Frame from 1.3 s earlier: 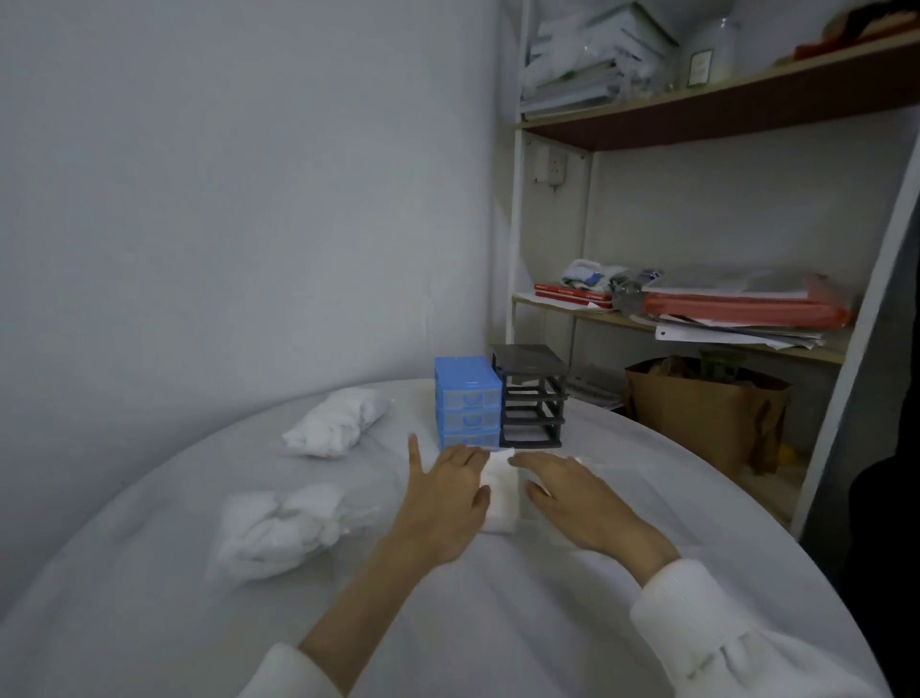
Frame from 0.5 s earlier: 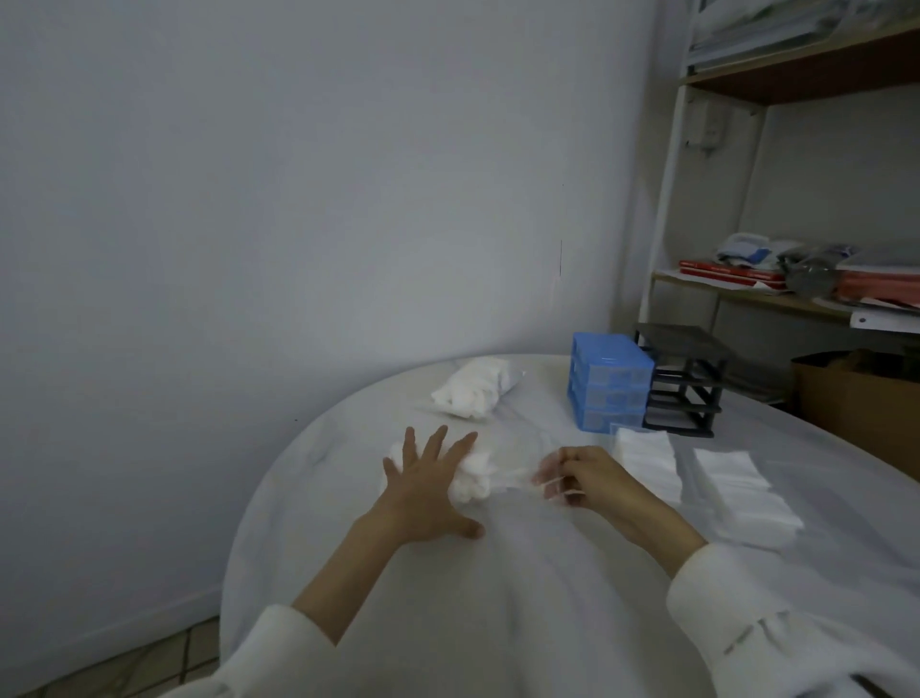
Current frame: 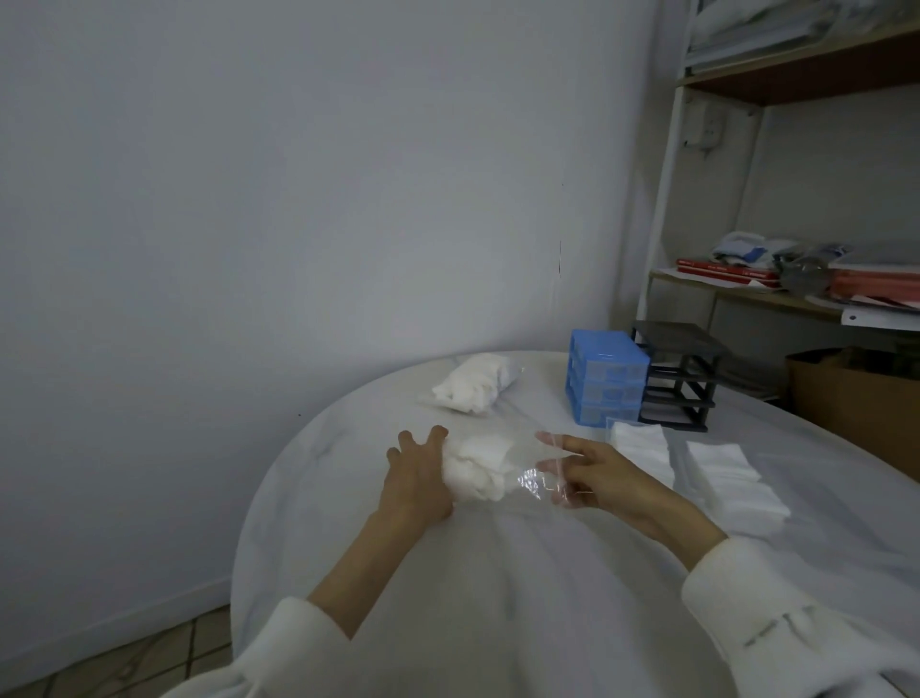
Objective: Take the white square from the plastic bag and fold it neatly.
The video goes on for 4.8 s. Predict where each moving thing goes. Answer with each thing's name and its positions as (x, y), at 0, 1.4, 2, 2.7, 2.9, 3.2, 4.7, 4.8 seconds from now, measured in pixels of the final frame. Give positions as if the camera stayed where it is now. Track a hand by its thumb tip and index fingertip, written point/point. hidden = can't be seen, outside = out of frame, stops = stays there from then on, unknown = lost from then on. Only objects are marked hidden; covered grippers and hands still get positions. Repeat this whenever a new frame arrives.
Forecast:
clear plastic bag of white squares: (486, 468) (553, 503) (559, 511) (448, 479) stops
bunch of white cotton squares: hidden (566, 497) (599, 495) (653, 547) (646, 549) (644, 546) (659, 575) (659, 575)
left hand: (444, 494)/(443, 431) (522, 551)/(533, 479) (599, 549)/(570, 455) (557, 511)/(591, 435) (567, 519)/(605, 492) (562, 517)/(600, 506) (594, 463)/(596, 467) (592, 463)/(593, 472)
right hand: (549, 468)/(531, 436) (564, 487)/(551, 490) (592, 494)/(588, 476) (657, 536)/(659, 507) (660, 522)/(652, 502) (671, 501)/(657, 511) (673, 517)/(675, 514) (684, 496)/(688, 494)

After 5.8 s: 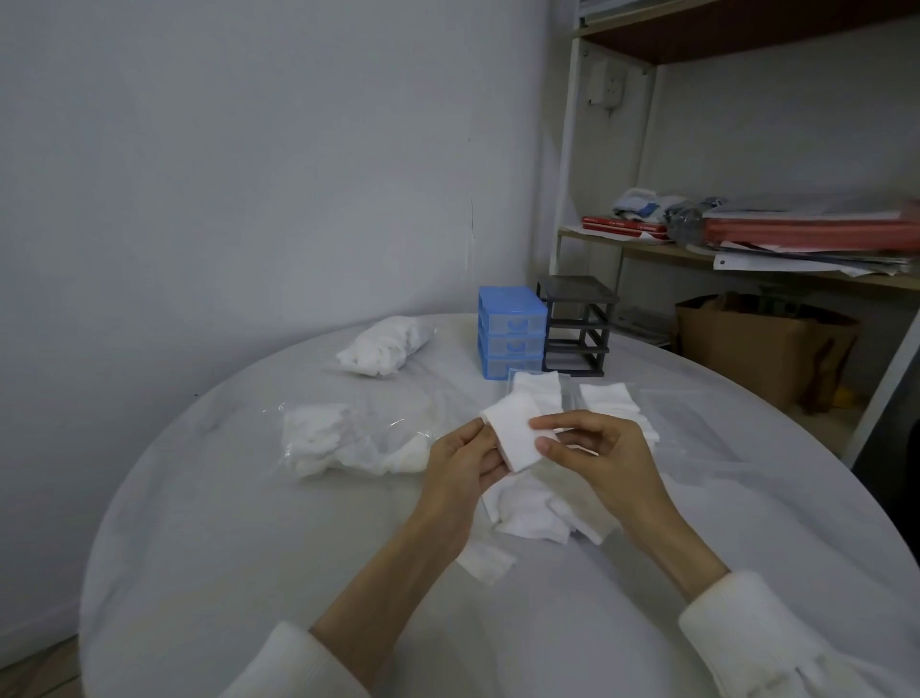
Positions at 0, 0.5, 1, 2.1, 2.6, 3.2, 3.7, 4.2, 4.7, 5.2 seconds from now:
white cotton square: (517, 430) (525, 434) (600, 383) (611, 390) stops
white cotton square: hidden hidden (593, 508) (593, 508) (596, 503) (597, 505) (541, 419) (533, 441) (545, 453) (532, 449)
white cotton square: hidden hidden hidden hidden hidden hidden (621, 478) (589, 442) (577, 462) (601, 428)
left hand: (501, 423)/(519, 411) (512, 421)/(529, 412) (543, 371)/(559, 365) (573, 391)/(600, 377) (600, 476)/(594, 455) (588, 479)/(578, 489) (522, 427)/(525, 438) (528, 445)/(541, 440) (547, 442)/(566, 439) (516, 443)/(539, 437)
right hand: (534, 441)/(533, 424) (535, 436)/(533, 424) (616, 373)/(612, 360) (622, 379)/(608, 379) (598, 463)/(600, 457) (609, 489)/(607, 474) (622, 468)/(627, 444) (603, 440)/(604, 428) (581, 448)/(597, 437) (617, 415)/(631, 403)

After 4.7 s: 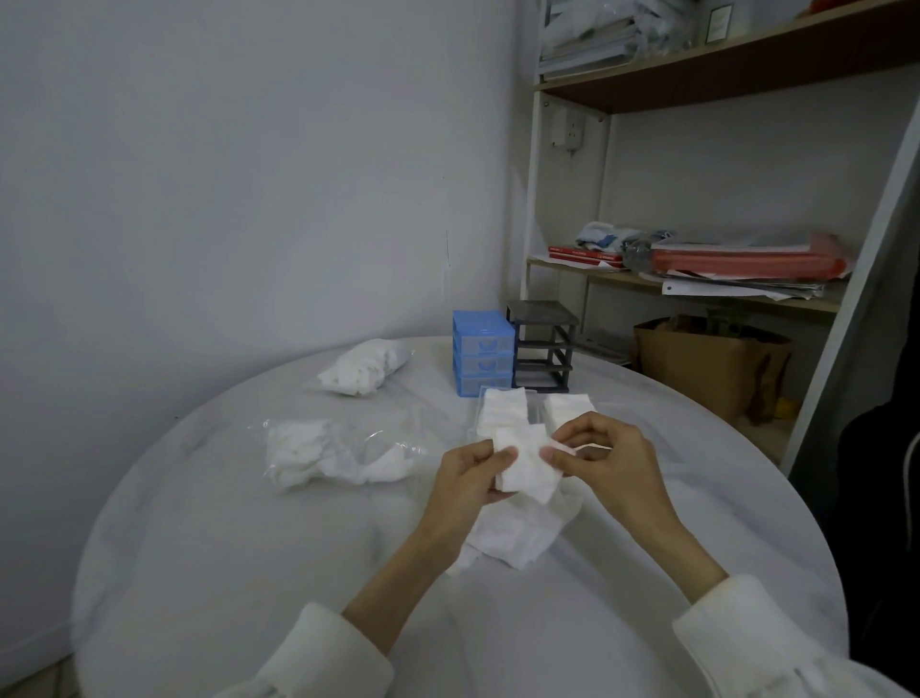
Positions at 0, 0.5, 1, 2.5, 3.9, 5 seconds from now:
white cotton square: (509, 458) (498, 455) (528, 468) (575, 411) (571, 405) (571, 405)
white cotton square: (536, 463) (555, 432) (537, 465) (575, 412) (575, 413) hidden
left hand: (510, 447)/(527, 444) (484, 449)/(504, 443) (513, 455)/(536, 451) (541, 417)/(558, 400) (554, 445)/(564, 411) (501, 451)/(507, 455)
right hand: (539, 451)/(553, 441) (569, 421)/(580, 409) (531, 449)/(545, 431) (595, 404)/(598, 402) (601, 422)/(594, 416) (517, 460)/(519, 444)

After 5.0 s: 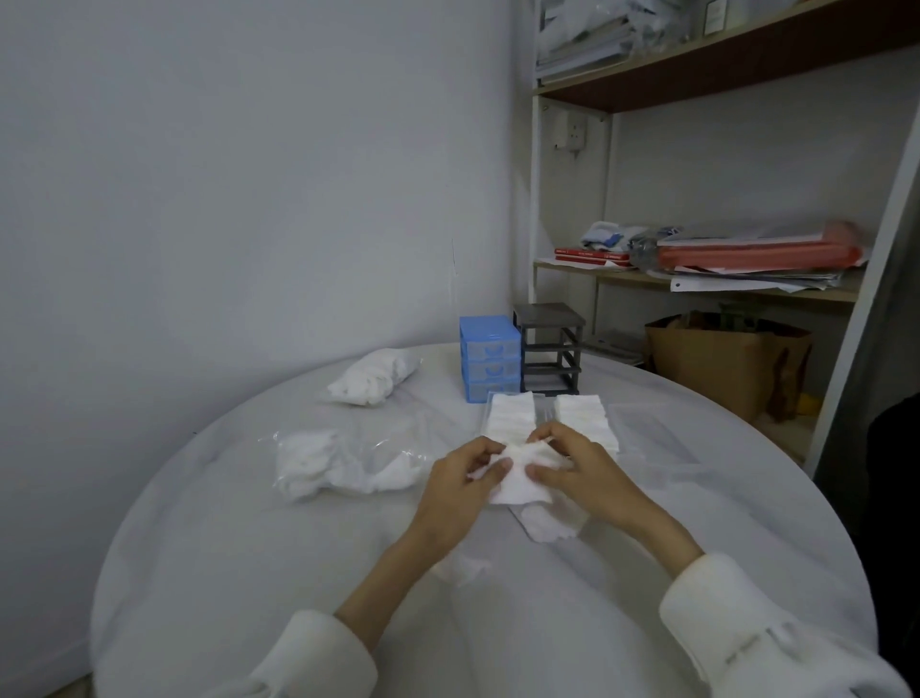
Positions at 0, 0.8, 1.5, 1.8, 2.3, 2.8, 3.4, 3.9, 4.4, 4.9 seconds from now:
small stack of white cotton squares: (522, 474) (512, 451) (497, 457) (503, 465) (501, 466) (512, 447) (526, 483) (526, 498) (517, 448) (516, 471)
white cotton square: hidden (533, 449) (555, 464) (552, 454) (547, 462) (560, 452) (550, 431) (541, 442) (567, 410) (560, 423)
left hand: (506, 455)/(512, 460) (498, 452)/(502, 447) (494, 451)/(499, 441) (502, 455)/(509, 443) (484, 436)/(509, 441) (485, 445)/(503, 448) (489, 460)/(499, 435) (505, 466)/(512, 442) (495, 453)/(500, 431) (497, 457)/(514, 447)
right hand: (523, 464)/(524, 448) (531, 433)/(532, 417) (565, 439)/(530, 454) (513, 461)/(532, 454) (509, 459)/(515, 443) (534, 429)/(537, 431) (530, 448)/(528, 459) (513, 463)/(517, 469) (547, 416)/(547, 427) (527, 443)/(530, 449)

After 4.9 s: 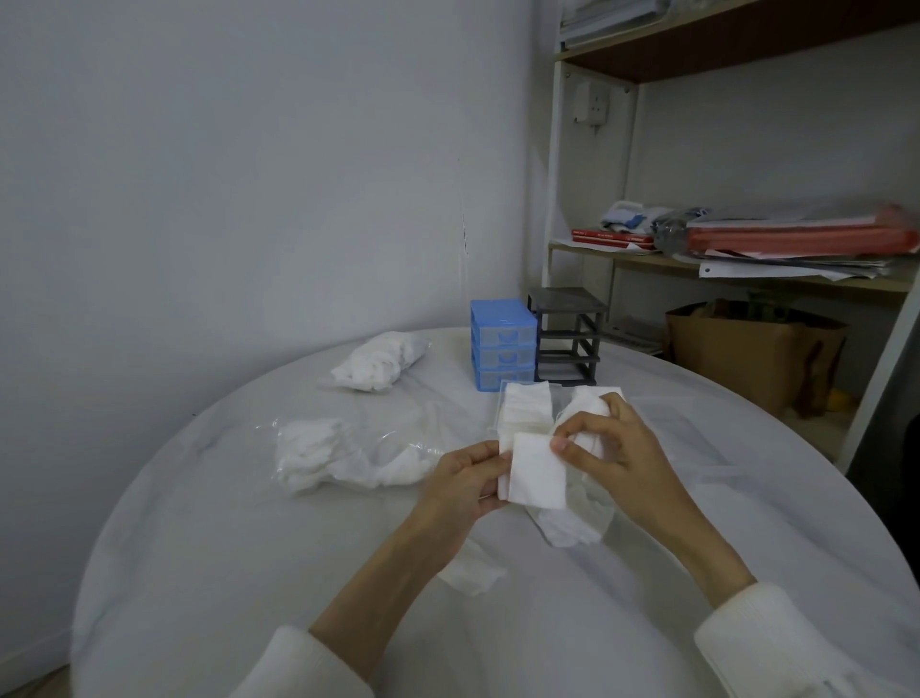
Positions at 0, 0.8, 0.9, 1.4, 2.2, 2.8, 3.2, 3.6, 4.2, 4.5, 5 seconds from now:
small stack of white cotton squares: (535, 471) (515, 468) (503, 467) (517, 481) (533, 485) (519, 472) (534, 476) (535, 473) (499, 452) (504, 453) (517, 457)
white cotton square: (585, 420) (573, 441) (571, 439) (553, 482) (556, 490) (550, 477) (553, 480) (554, 480) (533, 453) (563, 421) (522, 457)
left hand: (513, 455)/(532, 444) (510, 465)/(520, 447) (497, 461)/(501, 445) (510, 451)/(531, 461) (529, 460)/(547, 465) (518, 453)/(529, 472) (513, 447)/(540, 454) (531, 451)/(546, 448) (493, 435)/(509, 428) (494, 438)/(509, 434) (497, 434)/(521, 431)
right hand: (547, 441)/(551, 448) (561, 439)/(555, 424) (567, 441)/(559, 416) (532, 467)/(537, 424) (526, 475)/(534, 429) (547, 466)/(546, 447) (535, 457)/(554, 422) (530, 457)/(561, 415) (535, 453)/(546, 443) (565, 427)/(592, 415) (523, 463)/(516, 434)

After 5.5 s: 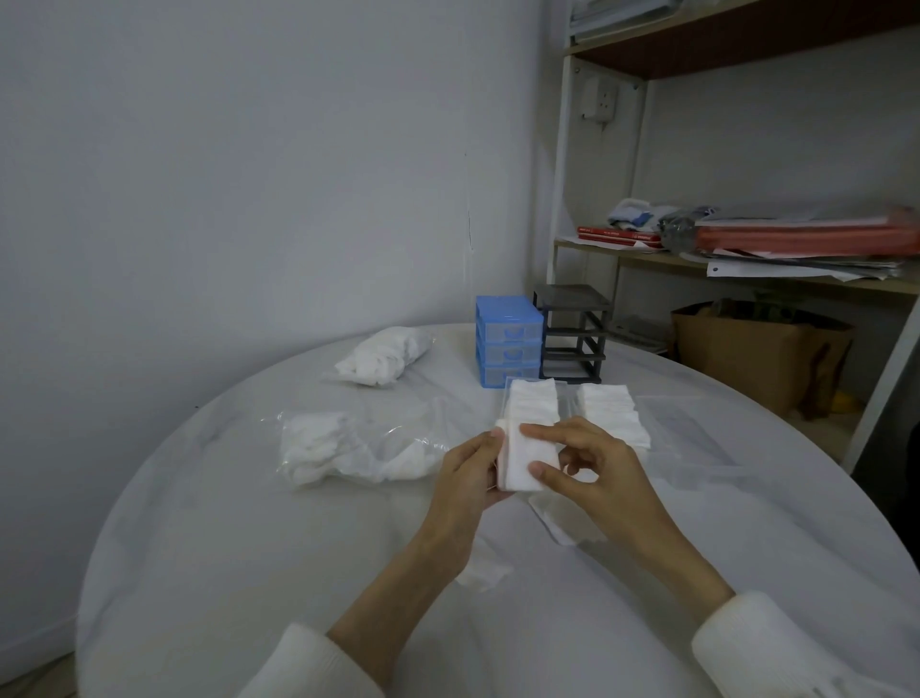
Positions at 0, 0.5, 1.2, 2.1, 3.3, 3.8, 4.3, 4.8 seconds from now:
bunch of white cotton squares: (566, 521) (566, 521) (566, 521) (566, 521) (566, 521) (566, 521) (566, 523) (574, 482)
small stack of white cotton squares: (529, 456) (522, 454) (480, 434) (513, 465) (520, 456) (524, 460) (515, 456) (500, 455)
thin white cotton square: (484, 567) (484, 567) (463, 564) (522, 470) (521, 458) (523, 460) hidden hidden
left hand: (499, 428)/(526, 427) (513, 437)/(528, 429) (468, 417)/(471, 438) (513, 442)/(527, 446) (520, 442)/(525, 427) (521, 443)/(520, 434) (495, 441)/(491, 443) (492, 459)/(514, 442)
right hand: (528, 465)/(521, 426) (528, 461)/(523, 421) (491, 597)/(470, 557) (539, 450)/(531, 453) (538, 441)/(532, 407) (548, 437)/(546, 429) (555, 504)/(559, 473) (556, 454)/(570, 432)

